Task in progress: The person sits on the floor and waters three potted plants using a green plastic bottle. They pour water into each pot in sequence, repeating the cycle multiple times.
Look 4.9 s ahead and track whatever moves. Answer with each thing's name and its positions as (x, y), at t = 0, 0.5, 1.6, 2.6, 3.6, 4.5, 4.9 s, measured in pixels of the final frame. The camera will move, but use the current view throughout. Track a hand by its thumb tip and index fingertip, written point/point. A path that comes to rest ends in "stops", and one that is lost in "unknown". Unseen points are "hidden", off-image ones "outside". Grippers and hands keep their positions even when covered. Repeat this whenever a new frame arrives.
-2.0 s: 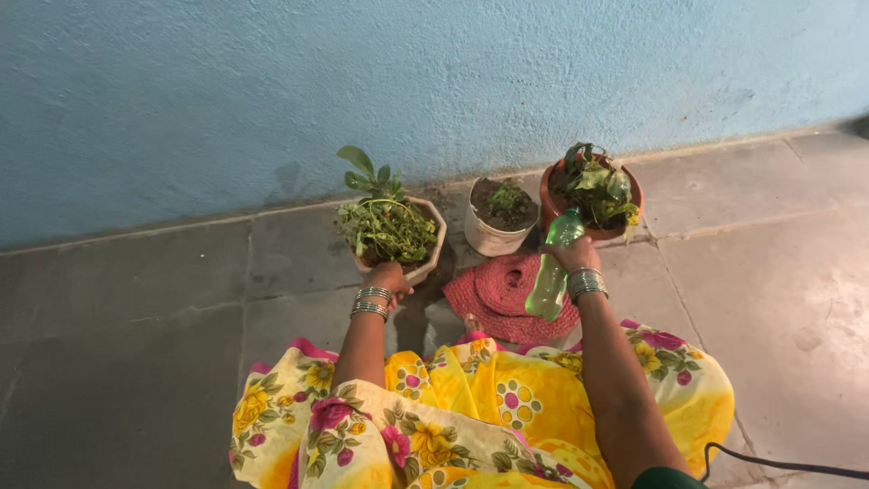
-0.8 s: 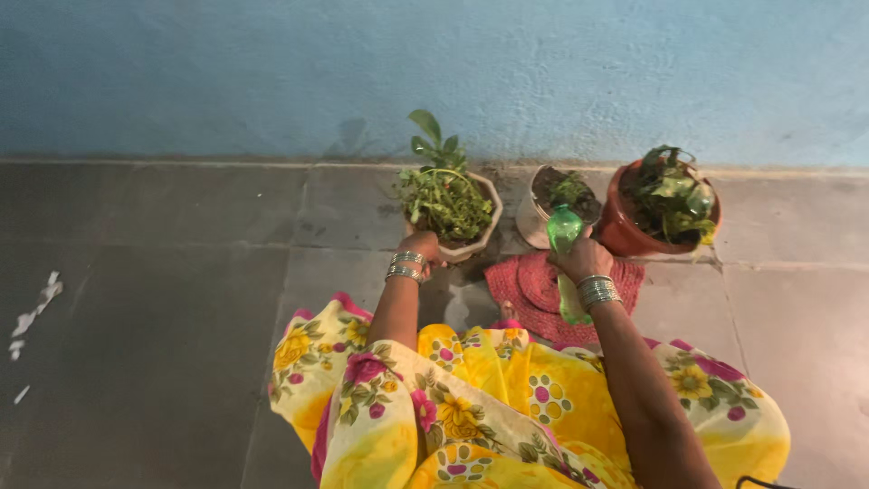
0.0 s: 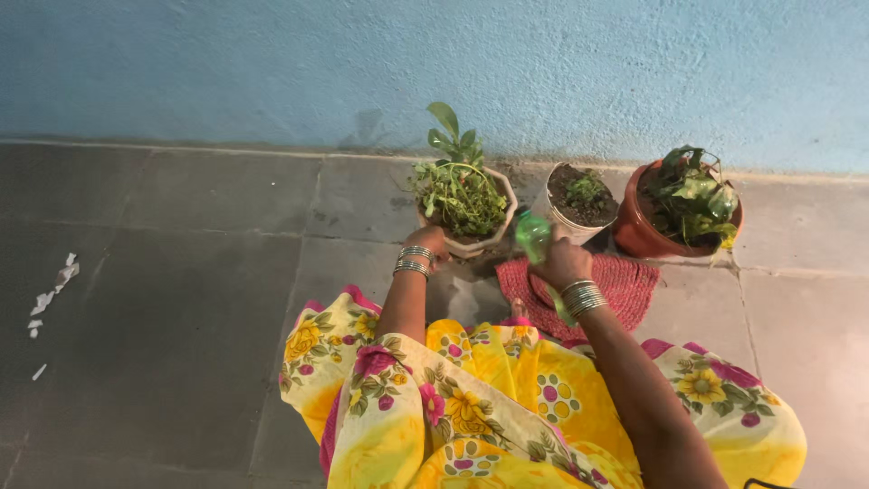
green plastic bottle: (546, 264) (620, 262) (598, 264) (527, 267) (631, 267) (598, 262) (574, 268)
left hand: (446, 261)/(440, 260) (447, 259)/(437, 259) (446, 258)/(434, 260) (439, 260)/(431, 259) (447, 257)/(432, 247) stops
right hand: (529, 270)/(559, 222) (599, 250)/(653, 242) (574, 257)/(629, 227) (512, 272)/(533, 230) (614, 252)/(668, 250) (576, 255)/(630, 232) (554, 261)/(597, 241)

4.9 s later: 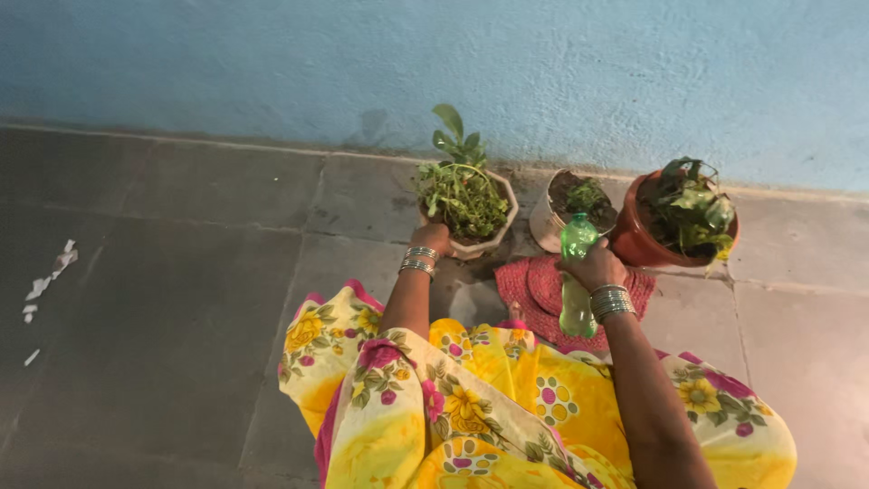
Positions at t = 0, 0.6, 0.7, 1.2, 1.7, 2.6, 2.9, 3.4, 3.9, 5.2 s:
green plastic bottle: (578, 274) (540, 273) (552, 270) (598, 270) (635, 274) (531, 276) (542, 280) (541, 281) (579, 275) (535, 274)
left hand: (453, 256)/(442, 244) (452, 256)/(442, 243) (453, 256)/(442, 240) (451, 257)/(442, 244) (453, 259)/(441, 247) (451, 257)/(441, 246) (458, 254)/(441, 248) (462, 254)/(446, 246) (459, 256)/(438, 258) (512, 293)/(510, 271)
right hand: (558, 266)/(602, 248) (518, 274)/(553, 236) (529, 271)/(569, 240) (579, 260)/(630, 238) (627, 255)/(672, 262) (510, 278)/(536, 241) (523, 281)/(553, 245) (522, 283)/(553, 249) (562, 261)/(604, 254) (516, 273)/(563, 238)

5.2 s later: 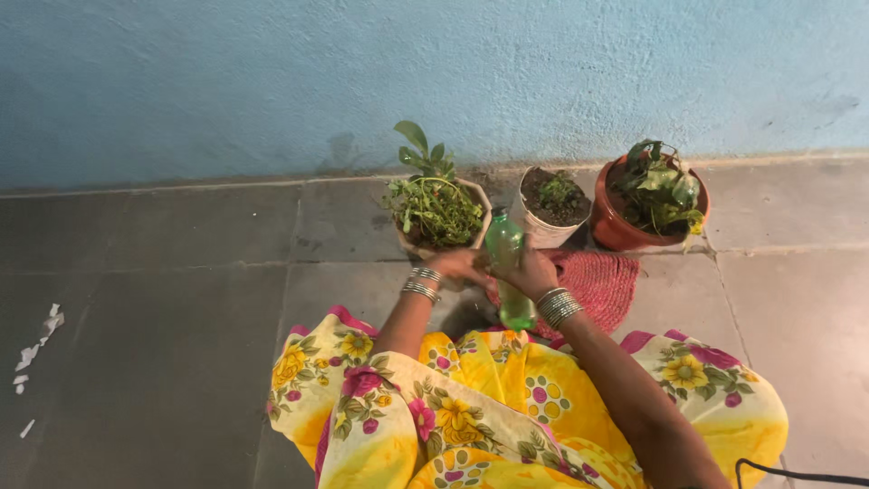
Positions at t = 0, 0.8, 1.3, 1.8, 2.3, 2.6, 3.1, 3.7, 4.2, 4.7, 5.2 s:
green plastic bottle: (509, 269) (550, 279) (590, 264) (597, 260) (595, 262) (595, 265) (577, 268) (545, 277) (542, 271) (527, 262) (513, 259)
left hand: (490, 291)/(486, 269) (572, 288)/(558, 246) (613, 274)/(597, 232) (620, 272)/(605, 238) (618, 268)/(600, 236) (617, 272)/(595, 242) (602, 273)/(576, 241) (569, 271)/(549, 257) (565, 265)/(551, 253) (544, 250)/(527, 243) (520, 238)/(504, 234)
right hand: (489, 271)/(530, 230) (618, 282)/(635, 259) (685, 252)/(718, 236) (673, 204)/(691, 190) (681, 195)/(700, 177) (678, 198)/(697, 179) (671, 206)/(694, 184) (660, 211)/(689, 184) (659, 214)/(701, 183) (670, 219)/(703, 193) (664, 228)/(696, 201)

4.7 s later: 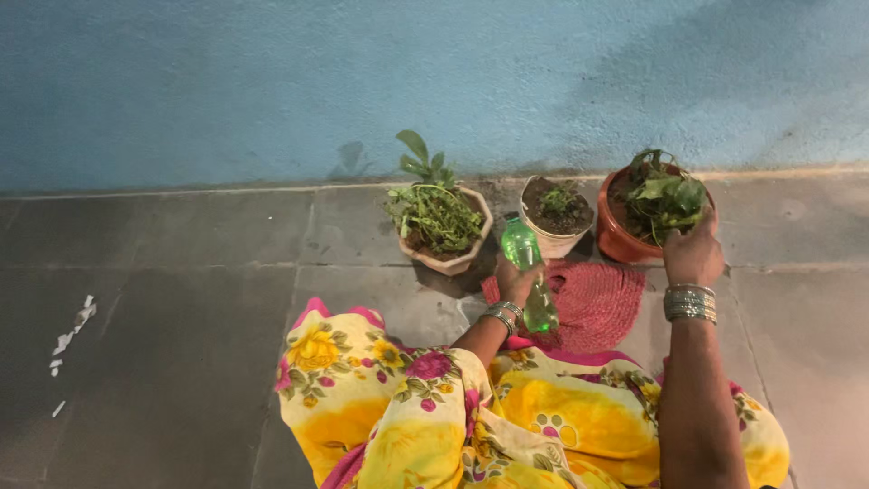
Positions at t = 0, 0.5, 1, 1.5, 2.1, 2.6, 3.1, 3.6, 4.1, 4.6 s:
green plastic bottle: (528, 274) (514, 271) (517, 271) (553, 276) (591, 273) (602, 273) (576, 272) (558, 265) (519, 274) (494, 279)
left hand: (545, 263)/(529, 255) (522, 250)/(506, 245) (524, 252)/(508, 248) (581, 273)/(554, 250) (621, 279)/(595, 250) (628, 277)/(600, 254) (603, 268)/(571, 254) (584, 257)/(545, 245) (537, 264)/(517, 251) (506, 261)/(492, 263)
right hand: (676, 233)/(711, 207) (670, 242)/(703, 215) (684, 238)/(729, 206) (723, 235)/(769, 211) (739, 234)/(785, 214) (736, 233)/(780, 213) (724, 232)/(767, 210) (711, 228)/(752, 203) (690, 229)/(718, 206) (668, 221)/(699, 196)

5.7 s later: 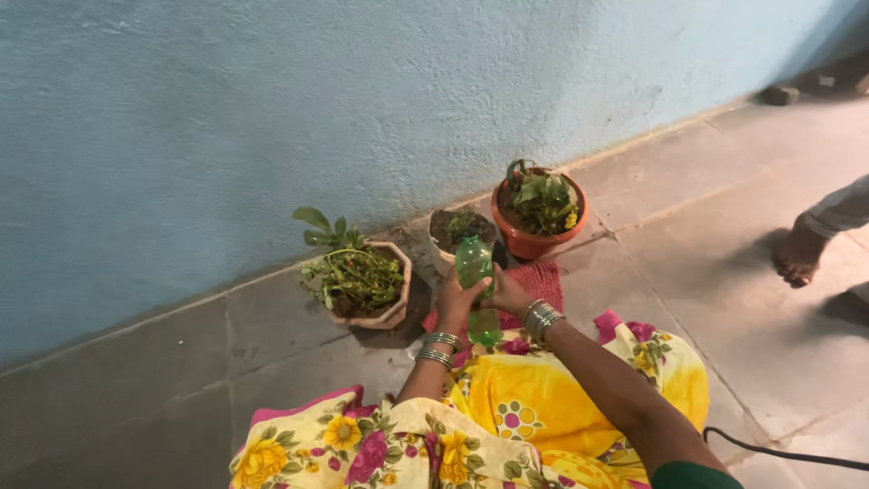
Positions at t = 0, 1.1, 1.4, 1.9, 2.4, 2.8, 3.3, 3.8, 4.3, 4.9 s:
green plastic bottle: (478, 288) (463, 292) (445, 306) (433, 305) (434, 307) (438, 306) (434, 302) (435, 300) (423, 278) (442, 255)
left hand: (486, 280)/(470, 262) (473, 281)/(451, 268) (458, 290)/(429, 282) (445, 292)/(421, 281) (444, 290)/(421, 281) (451, 289)/(429, 281) (448, 287)/(420, 280) (447, 287)/(424, 276) (436, 263)/(415, 253) (461, 246)/(437, 230)
right hand: (478, 306)/(484, 262) outside outside outside outside outside outside outside (469, 359)/(456, 343) (509, 318)/(512, 319)

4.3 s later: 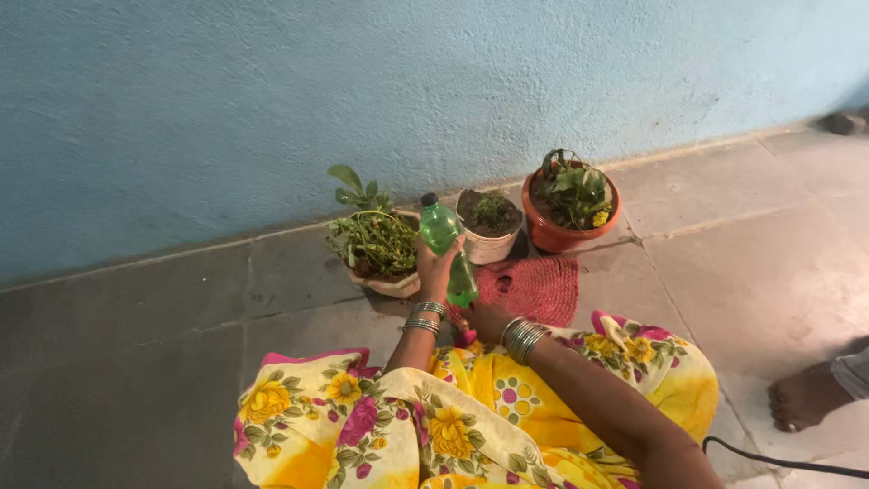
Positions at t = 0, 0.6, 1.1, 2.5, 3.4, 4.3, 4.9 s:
green plastic bottle: (447, 250) (469, 231) (464, 238) (514, 256) (521, 265) (489, 266) (459, 272)
left hand: (462, 237)/(442, 225) (489, 224)/(467, 206) (483, 229)/(459, 214) (540, 249)/(513, 226) (546, 258)/(517, 239) (505, 251)/(487, 244) (453, 245)/(442, 249)
right hand: (479, 338)/(469, 322) (524, 306)/(527, 307) (471, 353)/(461, 351) (523, 338)/(517, 329) (500, 348)/(492, 332) (497, 354)/(483, 328) (495, 353)/(484, 330)

